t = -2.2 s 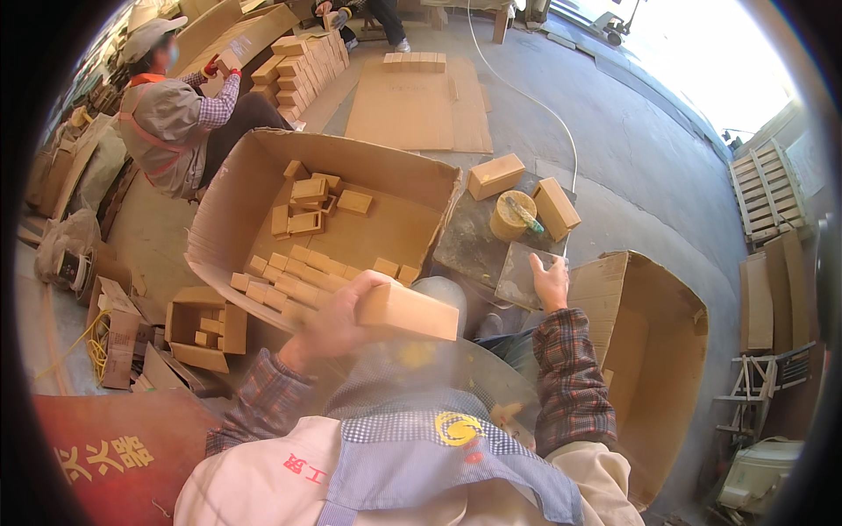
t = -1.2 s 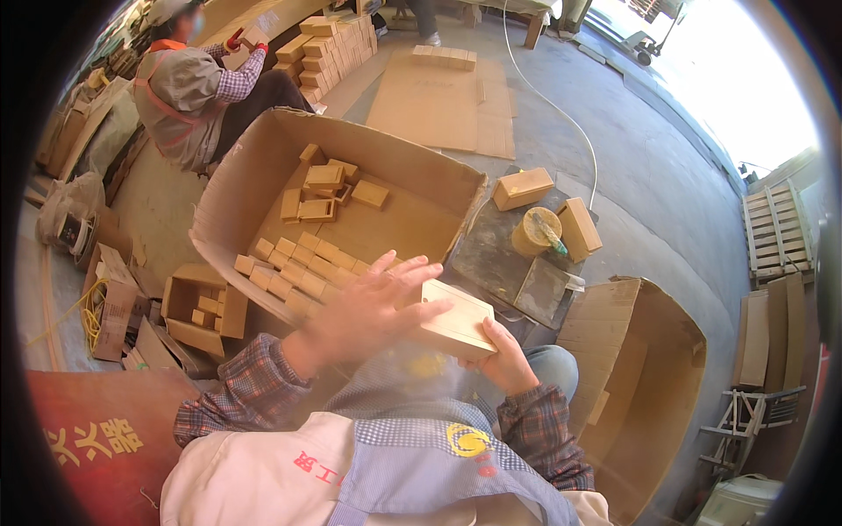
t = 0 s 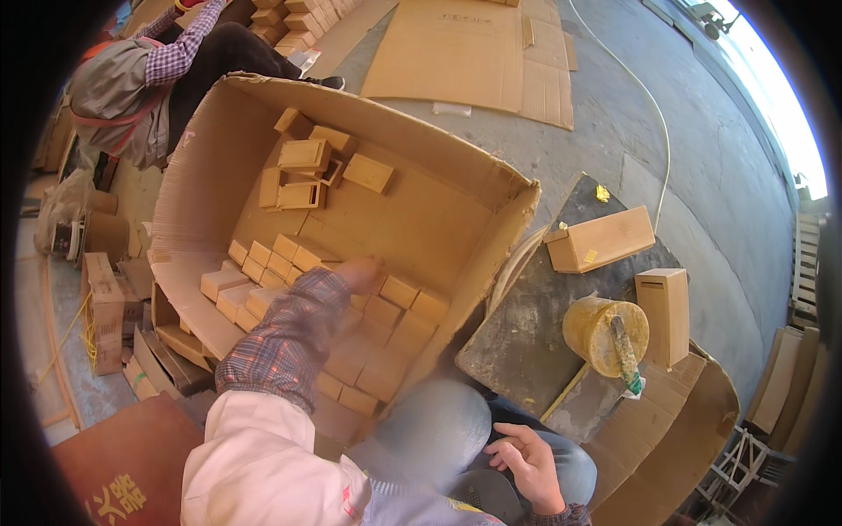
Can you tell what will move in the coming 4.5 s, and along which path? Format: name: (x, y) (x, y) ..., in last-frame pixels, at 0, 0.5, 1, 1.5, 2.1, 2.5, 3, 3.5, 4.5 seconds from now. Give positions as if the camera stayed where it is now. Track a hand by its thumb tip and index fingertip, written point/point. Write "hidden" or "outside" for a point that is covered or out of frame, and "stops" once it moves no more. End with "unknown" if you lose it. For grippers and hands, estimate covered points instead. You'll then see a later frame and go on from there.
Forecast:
wooden box with sliding lid: (370, 280) (348, 299) (327, 319) stops
wooden box with sliding lid: (368, 172) (373, 174) (376, 190) (436, 336) outside outside outside outside (479, 521)
left hand: (366, 281)/(379, 265) (357, 186)/(368, 160) (368, 207)/(359, 179) (429, 356)/(405, 268) outside/(447, 475) outside/(444, 463) outside/(434, 511) outside outside/(453, 518)
right hand: (501, 445)/(496, 427) (507, 461)/(502, 454) (505, 455)/(501, 446) (496, 459)/(504, 428) (508, 522)/(500, 479) outside/(489, 490) outside/(517, 495) outside/(538, 500) (547, 498)/(500, 468)

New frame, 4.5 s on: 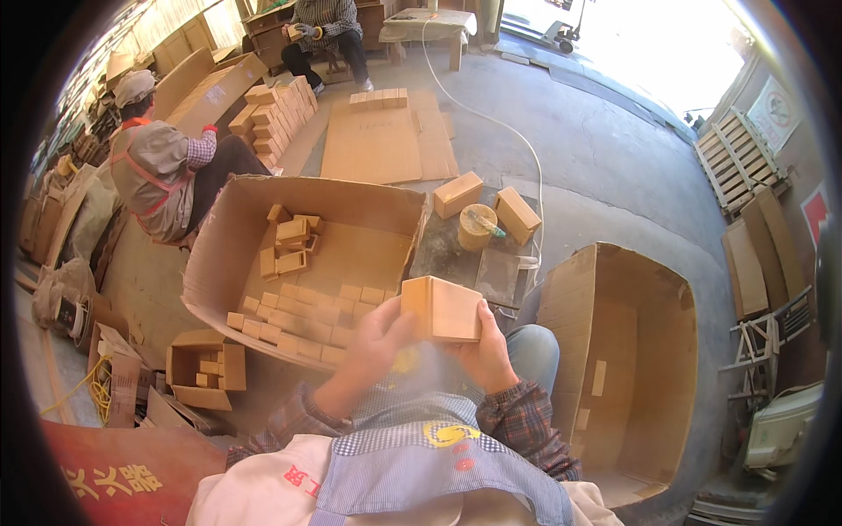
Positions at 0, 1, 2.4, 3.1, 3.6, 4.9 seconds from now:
wooden box with sliding lid: (442, 310) (429, 325) (463, 370) stops
round yellow putty tub lid: (478, 221) (478, 221) (482, 224) (480, 223) (452, 214) (451, 218)
green utility knife: (487, 225) (487, 225) (518, 226) (511, 224) (505, 222) (481, 225)
left hand: (412, 314)/(420, 297) (378, 302)/(410, 311) (488, 244)/(485, 201) (485, 241)/(479, 206) (456, 210)/(446, 203) (449, 205)/(452, 211)
right hand: (484, 300)/(448, 299) (449, 331)/(449, 306) (521, 237)/(522, 236) (473, 250)/(490, 232) (499, 233)/(500, 224) (485, 228)/(489, 228)

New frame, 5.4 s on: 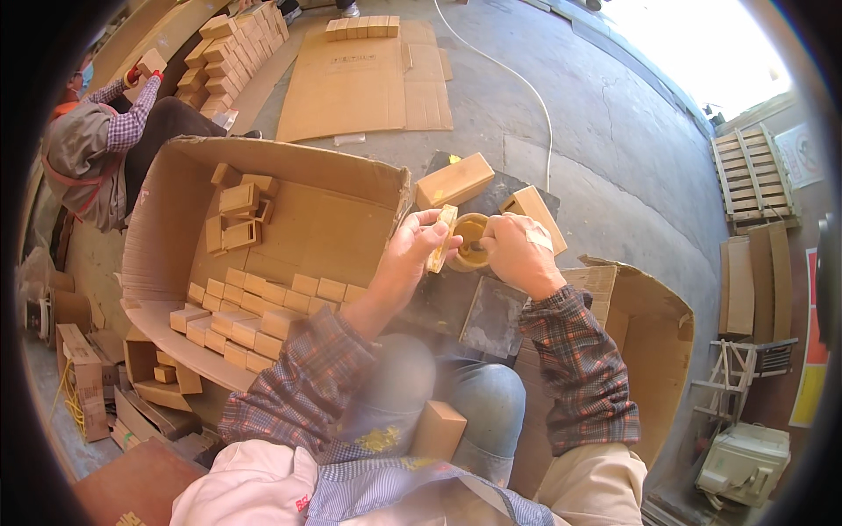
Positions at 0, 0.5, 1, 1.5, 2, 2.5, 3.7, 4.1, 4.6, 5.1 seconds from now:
wooden box with sliding lid: (438, 431) (438, 431) (438, 431) (438, 438) (443, 450) (390, 429) (369, 424) stops
round yellow putty tub lid: (442, 238) (441, 237) (477, 235) stops
green utility knife: (482, 245) (478, 245) (552, 277) (582, 361) (552, 448) (461, 482) (416, 462) (410, 471) (421, 457) (396, 476)
left hand: (440, 221)/(444, 214) (439, 219)/(444, 213) (490, 258)/(476, 206) (429, 430)/(465, 390) (448, 457)/(462, 428) (380, 403)/(387, 395) (365, 396)/(374, 386) stops
right hand: (485, 242)/(491, 242) (482, 238)/(491, 239) (556, 264)/(551, 269) (588, 347)/(580, 346) (558, 426)/(554, 422) (469, 470)/(463, 464) (406, 448)/(400, 441) (403, 459)/(401, 454) (408, 446)/(403, 439) (403, 468)/(399, 465)

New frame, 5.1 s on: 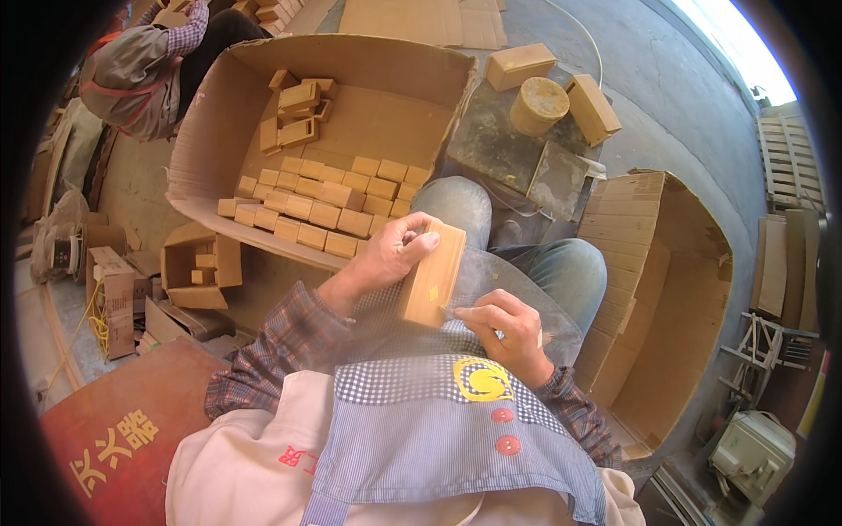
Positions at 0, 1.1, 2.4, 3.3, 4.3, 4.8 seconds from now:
wooden box with sliding lid: (432, 274) (431, 276) (432, 279) (463, 206) (539, 228) (535, 226)
green utility knife: (463, 314) (462, 325) (491, 326) (501, 134) stops
left hand: (435, 237)/(442, 234) (437, 237)/(444, 235) (435, 241)/(443, 237) (451, 162)/(467, 163) (505, 255)/(512, 242) (431, 264)/(424, 256)
right hand: (465, 320)/(463, 314) (459, 332)/(460, 324) (482, 321)/(481, 314) (509, 182)/(492, 177) (564, 229)/(527, 209) (566, 230)/(526, 215)

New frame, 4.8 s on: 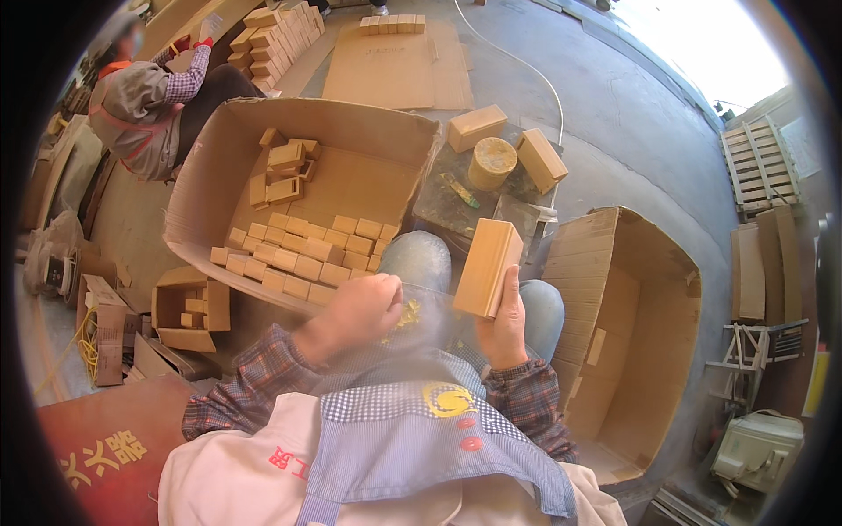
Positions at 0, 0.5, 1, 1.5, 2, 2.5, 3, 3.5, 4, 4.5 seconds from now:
wooden box with sliding lid: (488, 268) (425, 284) (413, 274) (417, 271) (417, 273) (414, 279) stops
gray sanding pad: (518, 220) (518, 220) (516, 228) (511, 259) (461, 311) (444, 275) (464, 335) (442, 278) (460, 329) (448, 303)
left hand: (400, 306)/(393, 300) (428, 250)/(434, 240) (412, 236)/(414, 238) (418, 233)/(416, 236) (420, 235)/(418, 236) (416, 244)/(417, 240) stops
right hand: (515, 269)/(480, 260) (453, 269)/(424, 283) (504, 232)/(545, 218) (519, 254)/(523, 252) (445, 301)/(455, 300) (422, 281)/(438, 284) (434, 327)/(445, 325) (427, 282)/(439, 283) (435, 325)/(445, 320) (427, 304)/(439, 304)

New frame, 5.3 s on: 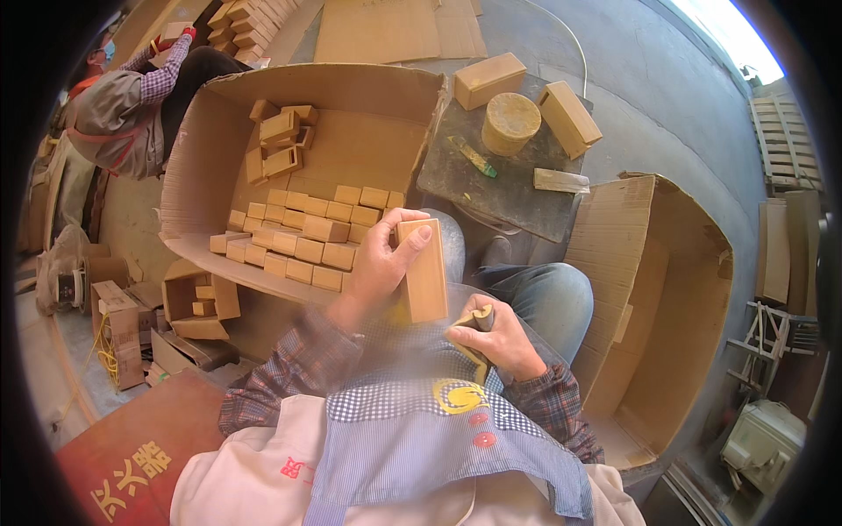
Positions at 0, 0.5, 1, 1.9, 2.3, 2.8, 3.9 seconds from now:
wooden box with sliding lid: (422, 271) (420, 270) (391, 249) (412, 256) (266, 194) (327, 172) hidden
gray sanding pad: (476, 329) (455, 261) (541, 207) (526, 183) stops
left hand: (426, 227)/(427, 221) (425, 232)/(425, 225) (359, 191)/(422, 204) (404, 305)/(402, 219) (269, 214)/(252, 182) (321, 179)/(326, 161) (417, 212)/(408, 216)
right hand: (439, 335)/(457, 329) (431, 262)/(447, 266) (548, 188)/(557, 186) (430, 283)/(450, 239) (500, 245)/(506, 209) (522, 240)/(519, 232) (572, 222)/(575, 220)

